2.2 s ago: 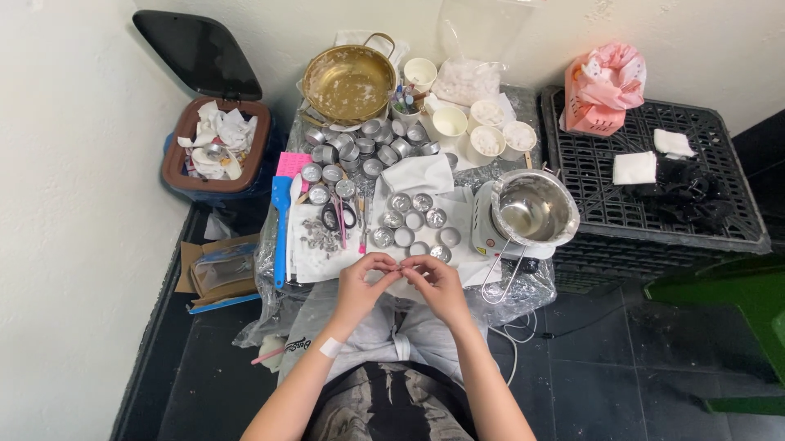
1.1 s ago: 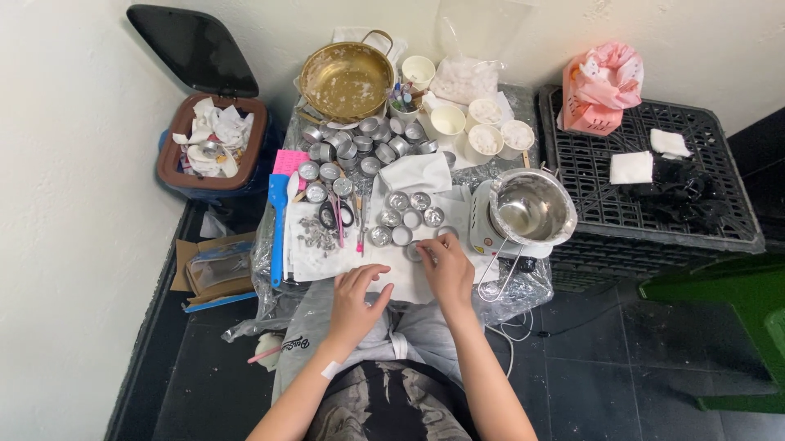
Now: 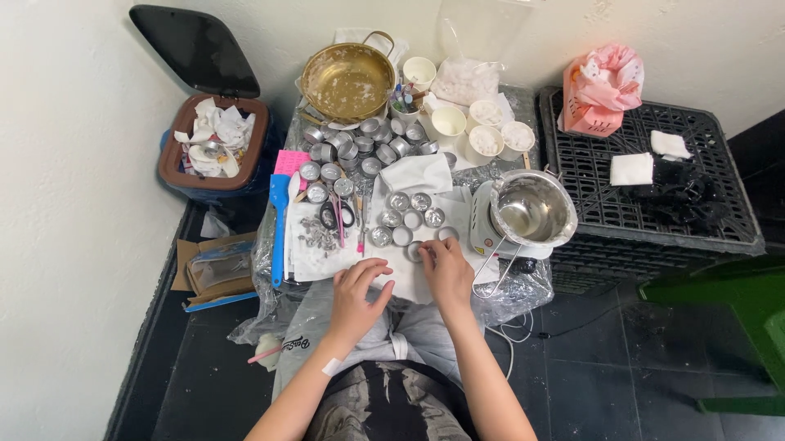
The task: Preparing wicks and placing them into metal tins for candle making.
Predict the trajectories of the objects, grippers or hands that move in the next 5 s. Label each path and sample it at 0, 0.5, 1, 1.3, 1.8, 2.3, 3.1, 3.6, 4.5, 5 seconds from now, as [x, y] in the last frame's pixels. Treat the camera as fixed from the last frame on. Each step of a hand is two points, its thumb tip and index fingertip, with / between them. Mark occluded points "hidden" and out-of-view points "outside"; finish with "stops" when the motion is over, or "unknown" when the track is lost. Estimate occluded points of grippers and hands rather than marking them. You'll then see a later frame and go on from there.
left hand: [391, 285]/[388, 273] [393, 285]/[390, 274] [393, 283]/[390, 272] [393, 283]/[391, 273] [393, 282]/[391, 272] [384, 275]/[382, 265] [314, 251]/[314, 241] [315, 246]/[308, 241] [312, 240]/[308, 237] [315, 249]/[309, 241]
right hand: [422, 251]/[425, 249] [418, 251]/[421, 248] [418, 253]/[420, 249] [416, 251]/[420, 249] [417, 251]/[420, 249] [417, 254]/[422, 250] [407, 270]/[413, 262] [403, 276]/[407, 266] [395, 281]/[399, 273] [385, 279]/[388, 270]

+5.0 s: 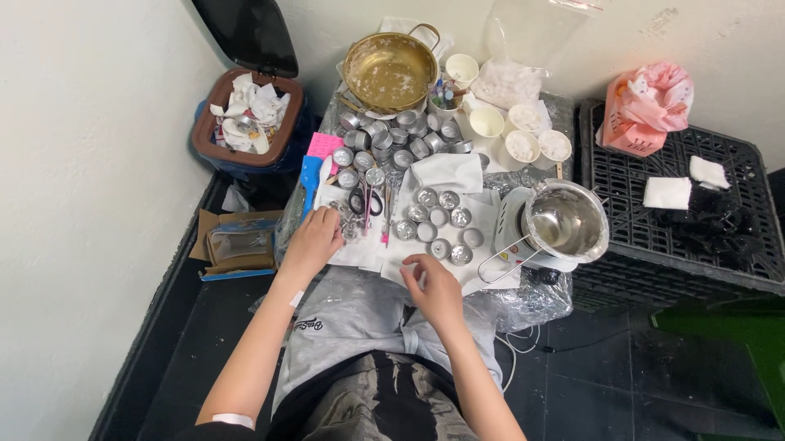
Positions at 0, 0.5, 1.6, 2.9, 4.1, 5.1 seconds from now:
short wick with metal tab: hidden [344, 229] [384, 246] [430, 230] stops
left hand: [337, 233]/[332, 225] [340, 233]/[336, 224] [380, 241]/[385, 236] [431, 232]/[429, 229] [422, 236]/[428, 232] [426, 226]/[423, 229]
right hand: [404, 272]/[408, 263] [351, 247]/[361, 230] [391, 253]/[392, 248] [437, 277]/[434, 272] stops

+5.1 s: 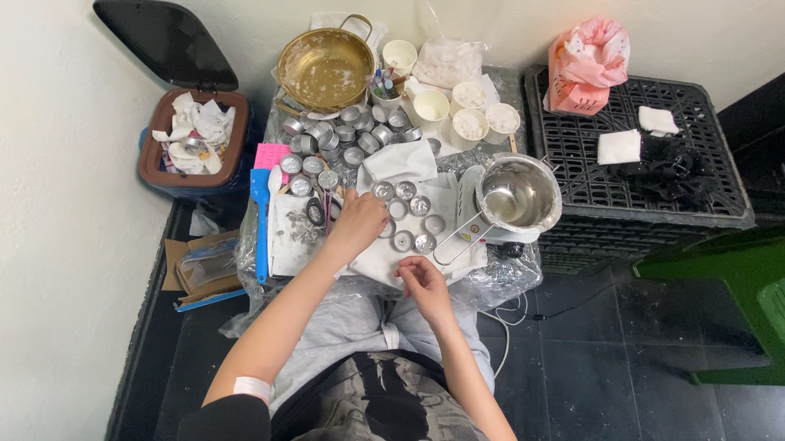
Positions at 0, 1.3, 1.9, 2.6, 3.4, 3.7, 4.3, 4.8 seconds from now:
short wick with metal tab: hidden hidden hidden [371, 274] [380, 277] [389, 245] [395, 204] [398, 206]
left hand: [384, 221]/[381, 223] [380, 224]/[377, 219] [279, 244]/[283, 239] [367, 276]/[370, 267] [382, 281]/[381, 275] [384, 248]/[384, 244] [393, 208]/[391, 206] [396, 210]/[396, 212]
right hand: [402, 270]/[401, 265] [402, 271]/[400, 265] [403, 276]/[401, 271] [378, 278]/[374, 273] [474, 259]/[437, 239] [483, 266]/[464, 272] [437, 316]/[429, 295] [432, 307]/[425, 291]

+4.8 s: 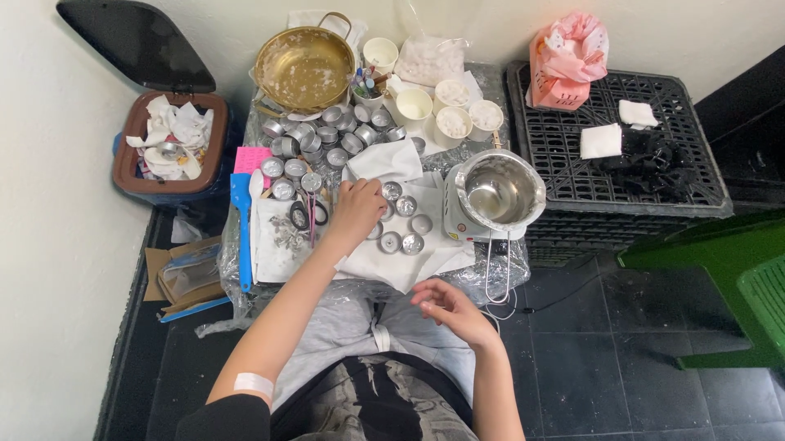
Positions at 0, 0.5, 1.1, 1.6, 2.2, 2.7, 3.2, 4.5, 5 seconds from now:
left hand: [382, 212]/[382, 213] [384, 209]/[381, 211] [388, 211]/[385, 208] [383, 199]/[382, 203] [386, 199]/[384, 204] [381, 202]/[382, 206] [294, 224]/[292, 214] [290, 242]/[286, 233] [315, 245]/[313, 236]
right hand: [421, 308]/[414, 292] [420, 307]/[413, 292] [420, 306]/[412, 292] [418, 306]/[411, 291] [415, 306]/[408, 291] [418, 305]/[412, 291] [419, 304]/[412, 290] [490, 331]/[482, 304] [420, 336]/[413, 315]

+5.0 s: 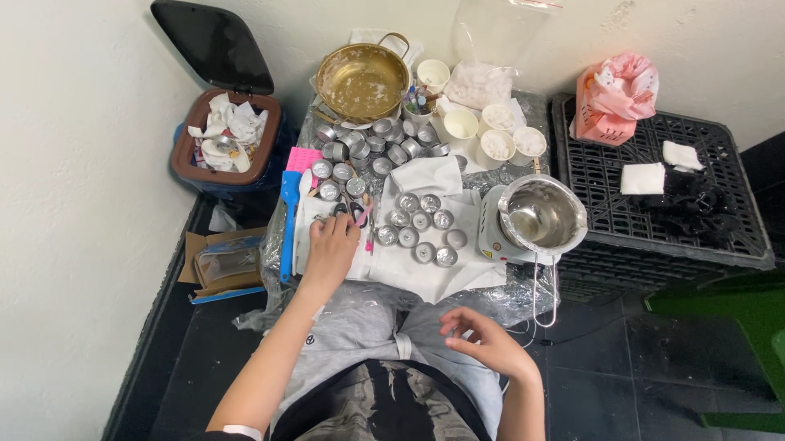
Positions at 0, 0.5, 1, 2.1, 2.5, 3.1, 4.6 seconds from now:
short wick with metal tab: hidden [410, 279] [425, 306] [429, 261] [455, 229] [456, 226] [443, 217]
left hand: [356, 244]/[355, 234] [404, 279]/[402, 277] [420, 312]/[422, 309] [427, 271]/[427, 263] [453, 236]/[453, 231] [460, 234]/[457, 231] [435, 221]/[434, 214]
right hand: [448, 345]/[442, 323] [426, 291]/[421, 275] [433, 304]/[429, 302] [441, 294]/[443, 285] [439, 301]/[439, 293] [443, 302]/[443, 293] [522, 306]/[517, 313]

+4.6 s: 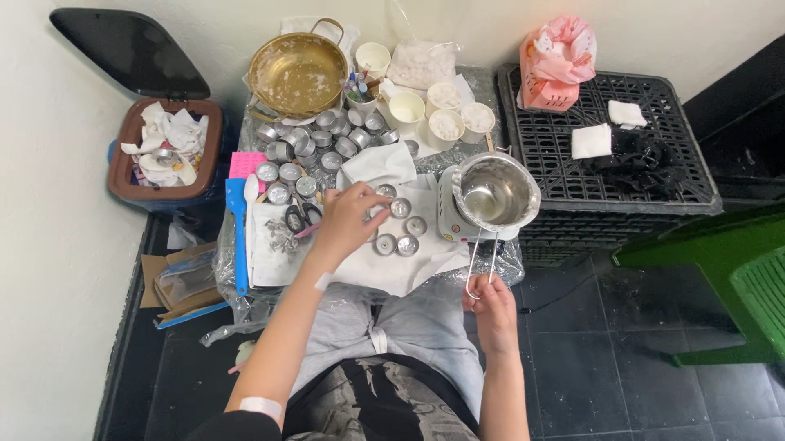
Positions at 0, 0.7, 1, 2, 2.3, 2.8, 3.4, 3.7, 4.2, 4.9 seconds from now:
short wick with metal tab: hidden hidden hidden hidden hidden hidden hidden [300, 236] [384, 306] [410, 275]
left hand: [388, 215]/[386, 207] [271, 239]/[273, 228] [270, 237]/[267, 214] [273, 230]/[264, 227] [275, 229]/[264, 224] [273, 230]/[268, 225] [266, 226]/[260, 225] [302, 238]/[294, 233] [387, 318]/[379, 300] [386, 304]/[380, 278]
right hand: [485, 288]/[482, 295] [473, 284]/[446, 286] [461, 281]/[441, 288] [437, 289]/[423, 296] [432, 288]/[418, 295] [519, 249]/[553, 224] [523, 234]/[542, 211] [500, 254]/[511, 246] [392, 308]/[393, 305] [407, 284]/[406, 279]

